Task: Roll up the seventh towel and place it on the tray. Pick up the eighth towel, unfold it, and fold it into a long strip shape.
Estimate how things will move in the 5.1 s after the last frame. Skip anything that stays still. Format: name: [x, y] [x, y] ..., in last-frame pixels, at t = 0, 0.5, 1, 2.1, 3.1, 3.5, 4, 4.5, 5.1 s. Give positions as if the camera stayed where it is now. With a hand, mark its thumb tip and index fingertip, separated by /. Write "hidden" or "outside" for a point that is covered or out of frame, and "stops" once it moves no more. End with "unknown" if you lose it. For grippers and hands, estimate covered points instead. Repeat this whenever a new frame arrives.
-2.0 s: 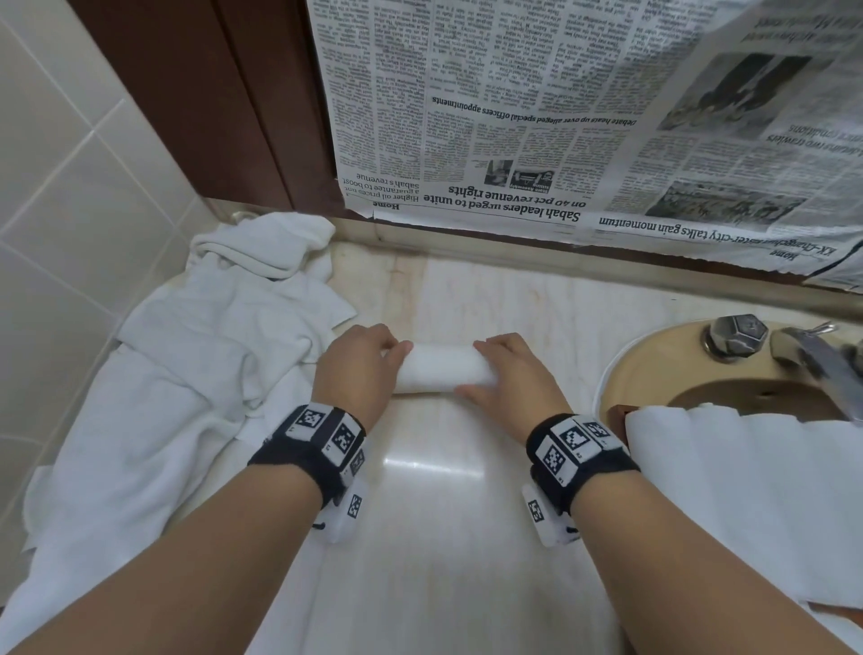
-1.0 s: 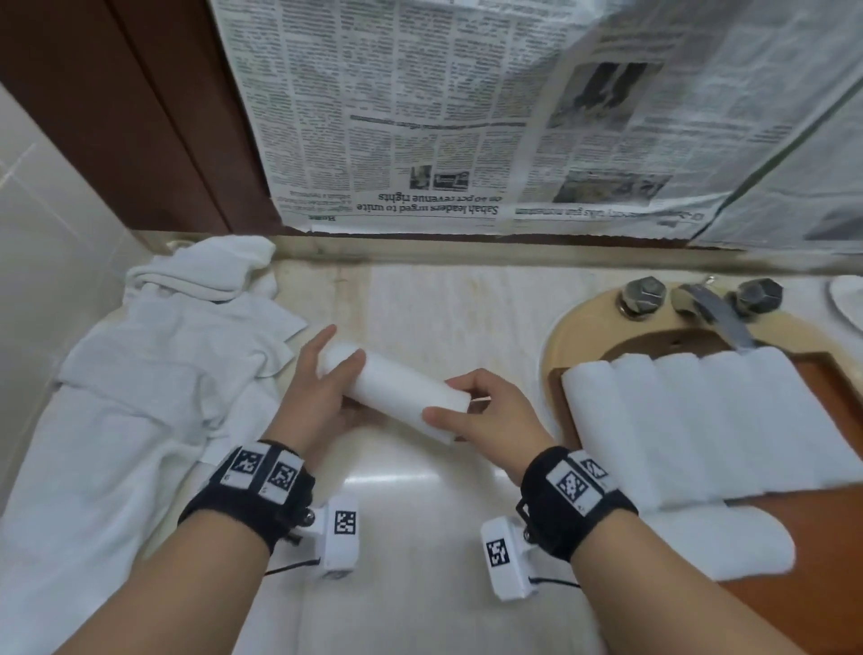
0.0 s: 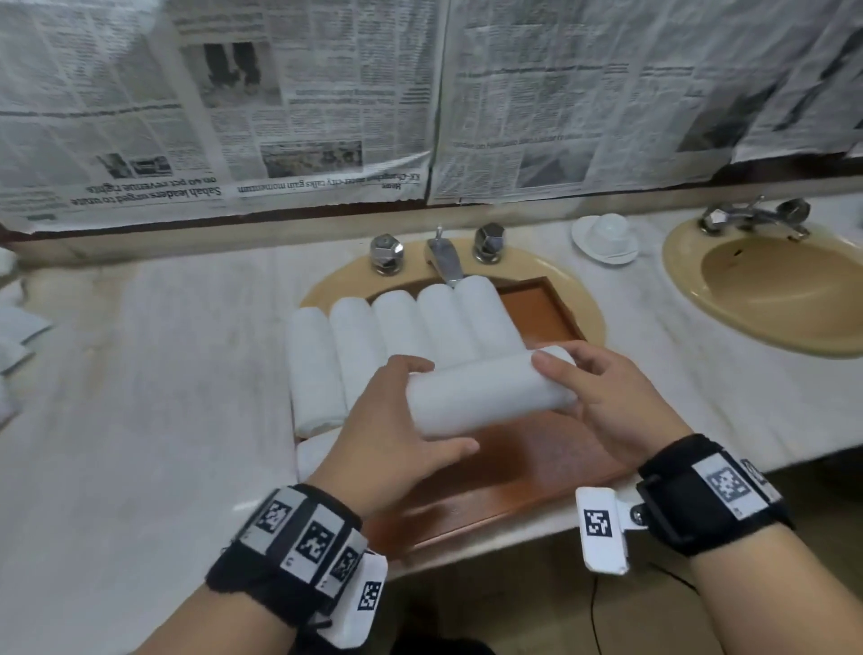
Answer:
rolled white towel: [488, 392] [518, 402] [503, 409] [487, 418] stops
left hand: [479, 445]/[437, 369] [463, 442]/[475, 389] [443, 450]/[453, 407] [93, 462]/[42, 442] outside outside outside outside outside
right hand: [538, 355]/[532, 355] [553, 362]/[550, 374] [545, 367]/[542, 388] [288, 374]/[317, 319] outside outside unknown

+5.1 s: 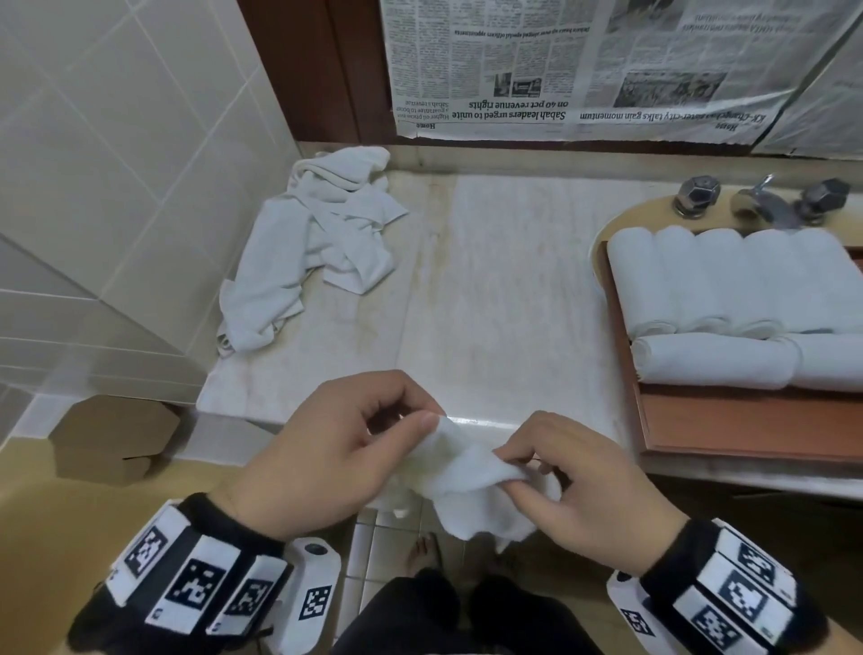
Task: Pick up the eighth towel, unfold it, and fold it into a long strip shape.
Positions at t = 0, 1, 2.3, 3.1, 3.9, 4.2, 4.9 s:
white towel with yellow stain: [458, 486] [443, 456] [532, 438] [549, 441] [466, 415] [466, 341] [505, 282]
left hand: [430, 420]/[442, 430] [303, 388]/[309, 390] [480, 418]/[489, 420] [473, 389]/[482, 377] [345, 390]/[338, 397] [367, 281]/[354, 284] [485, 194]/[472, 193]
right hand: [510, 481]/[500, 467] [559, 432]/[592, 442] [579, 420]/[588, 419] [577, 442]/[563, 439] [590, 419]/[594, 427] [594, 285]/[599, 294] [565, 192]/[572, 198]

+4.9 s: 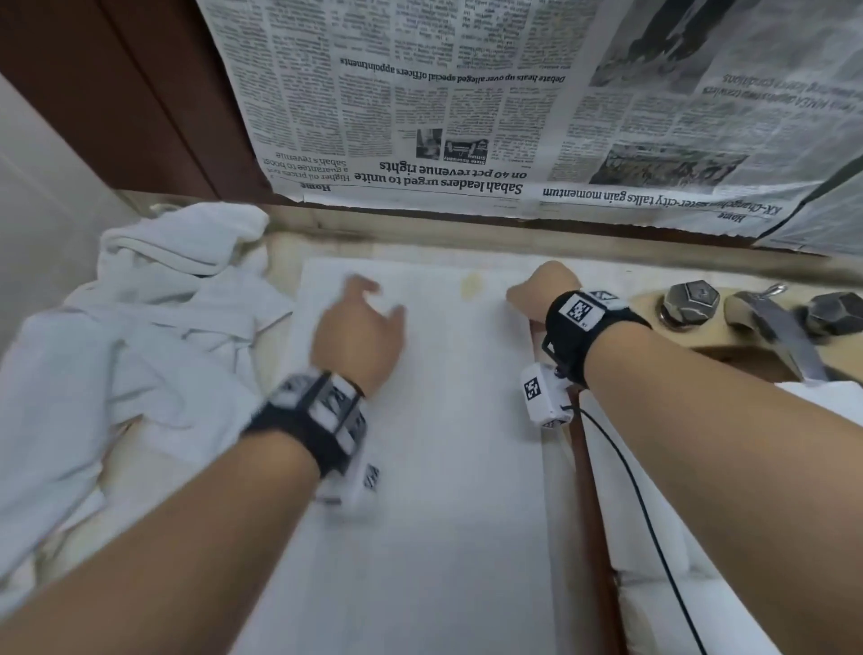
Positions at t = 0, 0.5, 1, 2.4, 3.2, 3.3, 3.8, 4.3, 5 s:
white towel with yellow stain: [431, 473] [400, 459] [345, 429] [328, 580] [339, 526] [343, 524] [334, 530] [333, 517] [338, 498]
left hand: [405, 310]/[386, 302] [550, 464]/[531, 469] [331, 421]/[330, 442] outside outside outside outside outside [357, 646]/[253, 571]
right hand: [521, 290]/[531, 304] [545, 282]/[550, 293] [378, 229]/[384, 243] [352, 318]/[365, 285] [350, 291]/[365, 287] [356, 284]/[366, 283] [348, 276]/[357, 266] [344, 279]/[359, 258] [333, 374]/[347, 275]

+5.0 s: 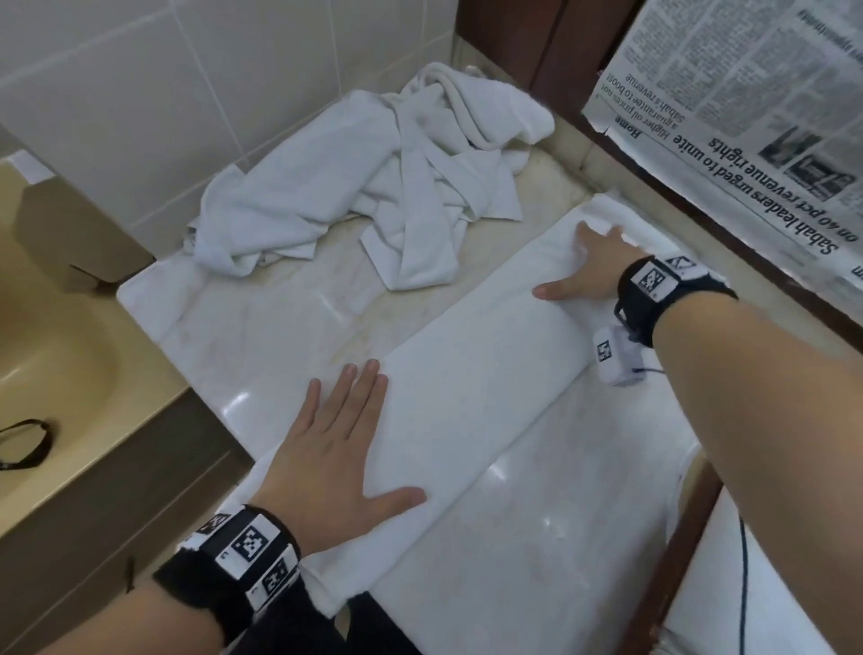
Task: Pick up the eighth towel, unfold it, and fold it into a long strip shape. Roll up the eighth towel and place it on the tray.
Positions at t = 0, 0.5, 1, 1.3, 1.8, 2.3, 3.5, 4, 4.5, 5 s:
white towel with yellow stain: [465, 382] [497, 358] [503, 358] [494, 362] [497, 369] [486, 376] [482, 381] [488, 376] [488, 375] [495, 368]
left hand: [421, 492]/[379, 380] [412, 466]/[388, 374] [359, 484]/[369, 456] [337, 478]/[354, 464] [337, 479]/[352, 466] [315, 529]/[347, 487] [289, 522]/[324, 513] [345, 496]/[323, 493] [314, 500]/[351, 482] [381, 465]/[378, 453]
right hand: [525, 289]/[587, 221] [509, 338]/[539, 257] [423, 526]/[437, 499] [424, 536]/[432, 526] [432, 549]/[437, 562] [350, 564]/[401, 507] [358, 590]/[356, 570] [387, 549]/[383, 518] [396, 549]/[398, 523] [404, 540]/[416, 503]

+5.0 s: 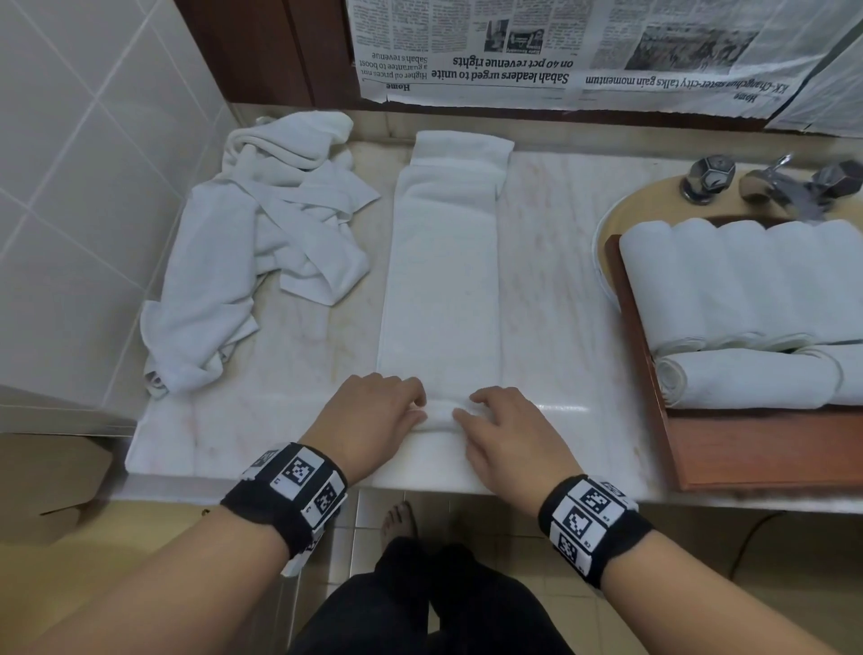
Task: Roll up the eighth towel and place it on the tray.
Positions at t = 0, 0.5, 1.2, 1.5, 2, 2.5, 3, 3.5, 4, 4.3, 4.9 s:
white towel with yellow stain: [442, 290] [443, 285] [444, 275] [444, 269] [445, 259] [447, 249] [448, 238] [446, 230] [450, 229] [456, 263] [458, 290]
left hand: [424, 409]/[416, 406] [424, 415]/[411, 405] [418, 374]/[407, 376] [415, 391]/[411, 369] [417, 346]/[414, 335] [429, 333]/[414, 326] [426, 301]/[415, 299] [431, 309]/[414, 292] [424, 308]/[416, 275] [429, 343]/[417, 326] [421, 350]/[409, 337]
right hand: [477, 443]/[465, 414] [486, 416]/[464, 391] [485, 398]/[472, 371] [485, 374]/[474, 363] [480, 374]/[474, 347] [481, 326]/[470, 319] [477, 330]/[478, 310] [464, 315]/[477, 295] [472, 300]/[476, 283] [481, 336]/[481, 320] [486, 377]/[492, 354]

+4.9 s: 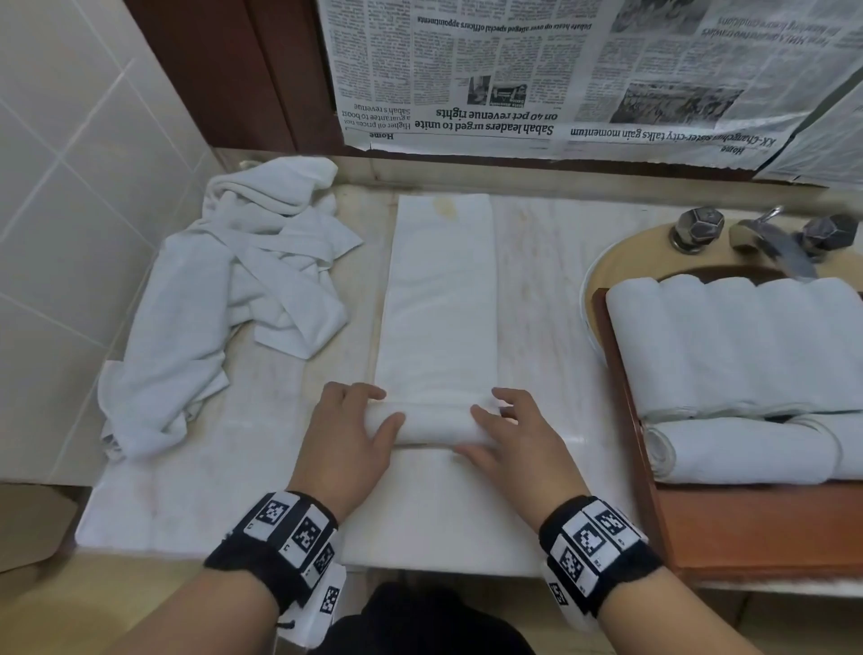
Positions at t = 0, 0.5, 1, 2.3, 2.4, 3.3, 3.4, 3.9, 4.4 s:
white towel with yellow stain: [437, 348] [443, 338] [442, 320] [444, 282] [444, 282] [443, 260] [444, 258] [445, 242] [444, 230]
left hand: [396, 414]/[384, 397] [407, 402]/[400, 373] [408, 357]/[394, 350] [408, 304]/[402, 295] [403, 297]/[400, 291] [415, 272]/[404, 259] [415, 265]/[401, 255] [428, 244]/[408, 240] [420, 229]/[404, 214]
right hand: [465, 444]/[473, 417] [485, 397]/[482, 384] [480, 380]/[476, 358] [472, 329]/[484, 307] [475, 329]/[484, 301] [476, 291]/[482, 263] [478, 282]/[481, 258] [476, 275]/[489, 257] [468, 252]/[481, 235]

